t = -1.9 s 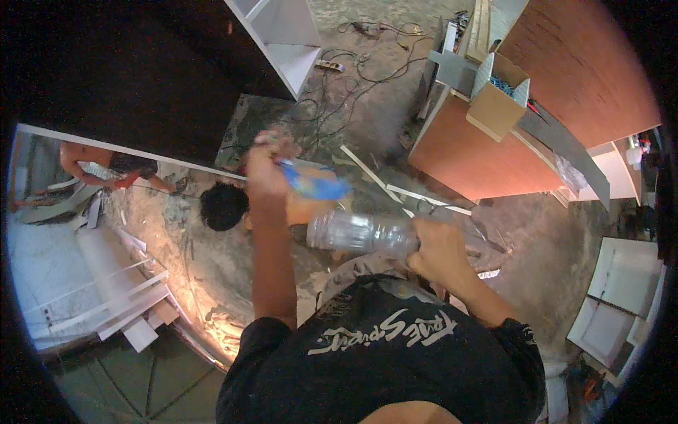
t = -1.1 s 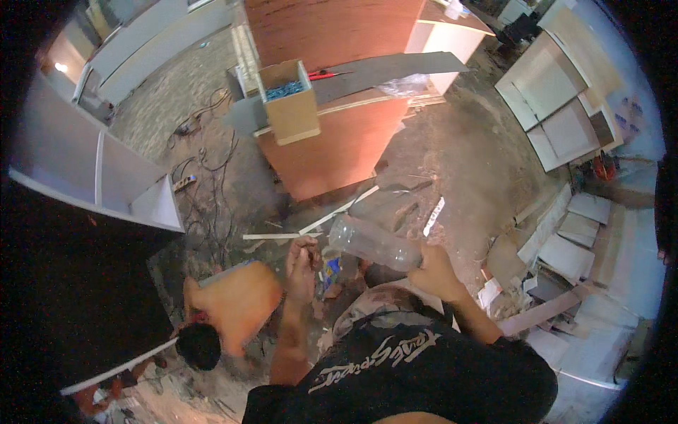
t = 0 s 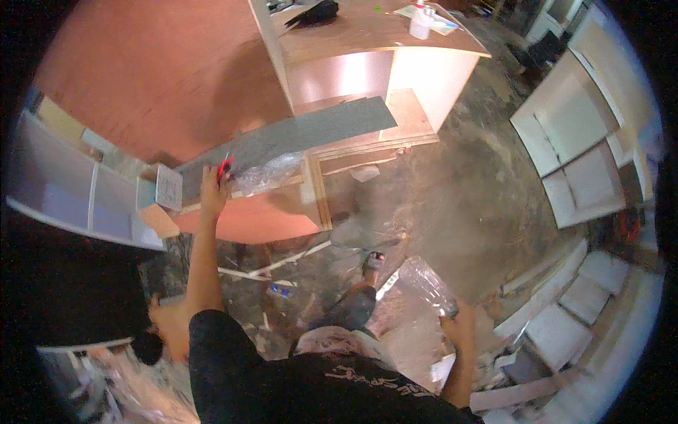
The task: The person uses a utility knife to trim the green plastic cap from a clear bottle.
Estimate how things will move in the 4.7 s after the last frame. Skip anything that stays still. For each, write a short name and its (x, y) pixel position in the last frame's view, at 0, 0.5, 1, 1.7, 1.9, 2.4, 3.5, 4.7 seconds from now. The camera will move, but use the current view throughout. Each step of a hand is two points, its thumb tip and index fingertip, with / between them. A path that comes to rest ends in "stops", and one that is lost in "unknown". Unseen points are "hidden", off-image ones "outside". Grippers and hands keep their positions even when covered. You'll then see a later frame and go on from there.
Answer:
clear plastic bottle with green cap: (428, 287) (487, 195) (523, 156) (518, 67) (517, 46) (502, 14) outside outside
red utility knife: (225, 171) (410, 128) (516, 80) (524, 30) (522, 24) (504, 4) outside outside
left hand: (228, 173)/(225, 162) (406, 141)/(410, 149) (512, 89)/(511, 99) (521, 34)/(522, 40) (521, 29)/(520, 35) (498, 5)/(502, 11) outside outside
right hand: (445, 316)/(451, 300) (502, 217)/(503, 205) (529, 171)/(529, 168) (531, 74)/(524, 69) (526, 49)/(520, 48) (504, 12)/(503, 8) outside outside

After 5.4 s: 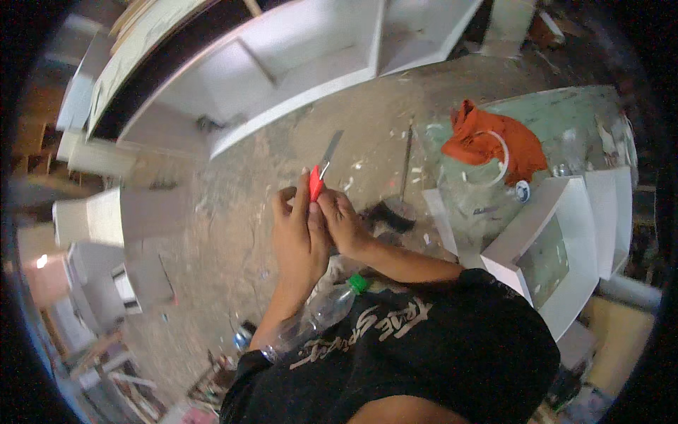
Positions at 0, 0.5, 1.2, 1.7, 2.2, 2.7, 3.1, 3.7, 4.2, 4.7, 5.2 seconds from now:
clear plastic bottle with green cap: (315, 318) (257, 91) outside outside outside (564, 29) (571, 107) (563, 103) stops
red utility knife: (317, 182) (332, 33) (470, 6) (529, 9) (552, 35) (561, 112) (543, 101) (547, 86) stops
left hand: (316, 202)/(308, 174) (318, 35)/(329, 16) outside outside/(535, 1) (550, 25)/(558, 31) (563, 43)/(563, 59) (563, 106)/(570, 128) (553, 96)/(561, 110) stops
right hand: (319, 192)/(308, 193) (331, 37)/(309, 44) (463, 10)/(454, 8) (521, 8)/(514, 7) (549, 35)/(548, 37) (566, 112)/(561, 114) (547, 100)/(543, 102) (549, 88)/(544, 84) stops

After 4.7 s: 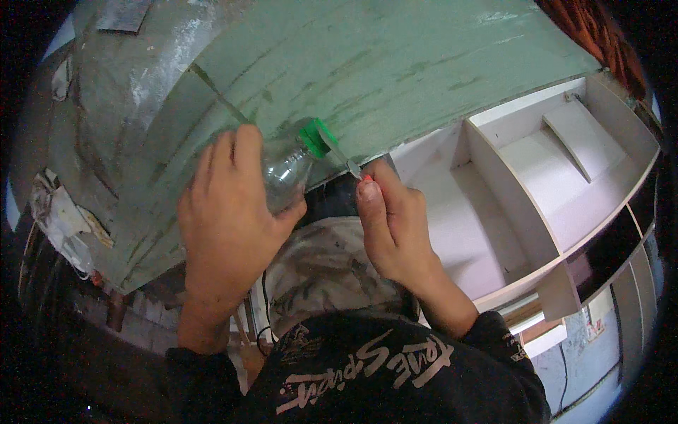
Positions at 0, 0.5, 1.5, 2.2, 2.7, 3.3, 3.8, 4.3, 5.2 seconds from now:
clear plastic bottle with green cap: (257, 185) (257, 186) (261, 180) (246, 175) (248, 173) (245, 177) (264, 348) (272, 384) (275, 188)
red utility knife: (366, 180) (364, 179) (361, 173) (358, 167) (356, 155) (376, 161) (410, 378) (409, 401) (362, 175)
left hand: (287, 190)/(254, 151) (284, 194)/(252, 149) (288, 189)/(260, 133) (299, 172)/(247, 128) (295, 167)/(245, 122) (296, 172)/(253, 131) (318, 343)/(253, 321) (315, 366)/(253, 385) (307, 183)/(273, 157)
right hand: (357, 184)/(365, 191) (357, 184)/(361, 188) (360, 178)/(369, 193) (359, 172)/(363, 191) (353, 159)/(363, 182) (379, 166)/(377, 189) (364, 407)/(400, 356) (362, 418)/(409, 382) (349, 176)/(363, 176)

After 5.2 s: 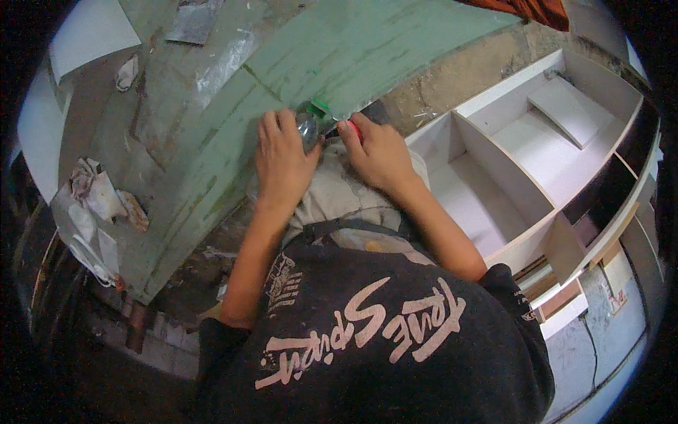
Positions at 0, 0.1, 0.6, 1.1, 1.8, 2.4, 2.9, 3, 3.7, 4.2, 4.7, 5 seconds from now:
clear plastic bottle with green cap: (295, 143) (298, 143) (300, 139) (298, 139) (304, 136) (304, 136) (306, 135) (304, 135) (300, 134) (302, 126) (289, 134) (287, 132)
red utility knife: (352, 128) (357, 128) (356, 125) (356, 125) (344, 116) (348, 117) (351, 117) (346, 114) (350, 113) (343, 101) (353, 113) (353, 114)
left hand: (316, 141)/(293, 120) (317, 141)/(294, 120) (316, 143)/(295, 116) (317, 143)/(296, 114) (316, 142)/(296, 113) (315, 140)/(294, 111) (317, 137)/(293, 111) (318, 138)/(293, 112) (317, 134)/(292, 107) (312, 128)/(288, 104) (318, 131)/(287, 103) (320, 122)/(279, 108)
right hand: (342, 126)/(354, 132) (346, 125)/(357, 133) (345, 120)/(356, 132) (345, 123)/(362, 132) (335, 117)/(356, 123) (338, 119)/(362, 123) (344, 119)/(366, 123) (341, 115)/(362, 120) (344, 116)/(366, 120) (338, 101)/(355, 114) (348, 107)/(358, 128) (346, 109)/(357, 126)

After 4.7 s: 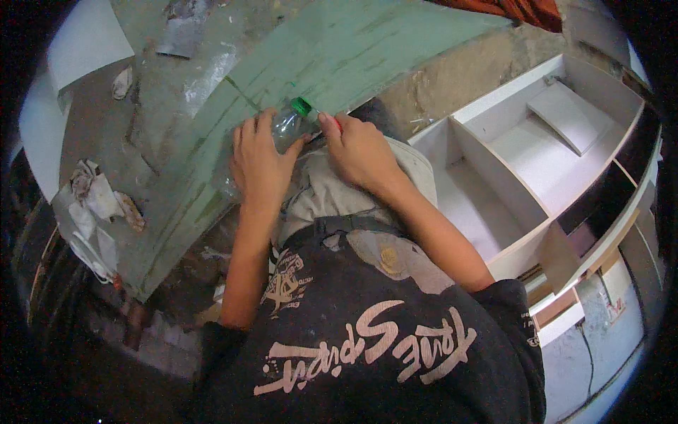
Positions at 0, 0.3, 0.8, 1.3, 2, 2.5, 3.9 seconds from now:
clear plastic bottle with green cap: (271, 143) (269, 141) (264, 134) (267, 131) (248, 147) (221, 178) (240, 175)
red utility knife: (333, 122) (332, 124) (318, 110) (340, 98) (376, 142) (377, 155) (378, 158)
left hand: (299, 140)/(269, 113) (301, 131)/(261, 118) (296, 118)/(260, 114) (295, 115)/(261, 112) (285, 153)/(241, 94) (258, 178)/(199, 108) (271, 180)/(222, 109)
right hand: (326, 116)/(339, 136) (323, 119)/(337, 135) (313, 105)/(328, 127) (337, 93)/(350, 120) (351, 160)/(372, 143) (334, 194)/(369, 140) (335, 192)/(366, 145)

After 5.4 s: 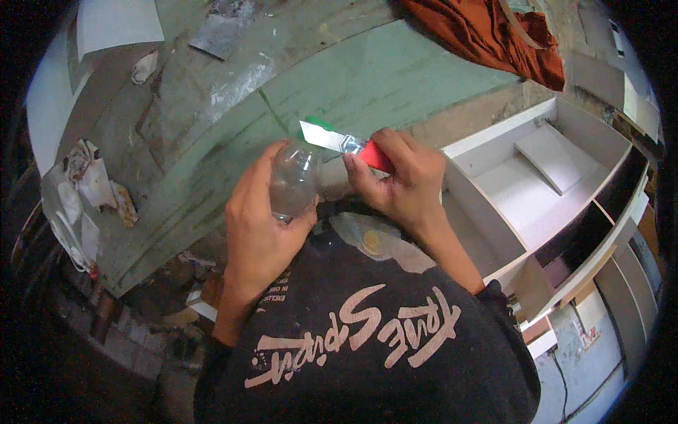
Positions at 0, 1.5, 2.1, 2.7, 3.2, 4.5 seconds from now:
clear plastic bottle with green cap: (293, 182) (292, 226) (311, 219) (322, 221) (323, 240) (307, 245)
red utility knife: (368, 154) (420, 222) (425, 208) (414, 207) (415, 229) (406, 235)
left hand: (309, 201)/(284, 144) (323, 235)/(292, 167) (344, 236)/(310, 167) (338, 233)/(321, 177) (341, 251)/(327, 195) (329, 265)/(319, 200)
right hand: (344, 161)/(374, 154) (393, 243)/(425, 223) (391, 228)/(434, 204) (389, 225)/(423, 208) (388, 248)/(421, 229) (380, 256)/(415, 231)

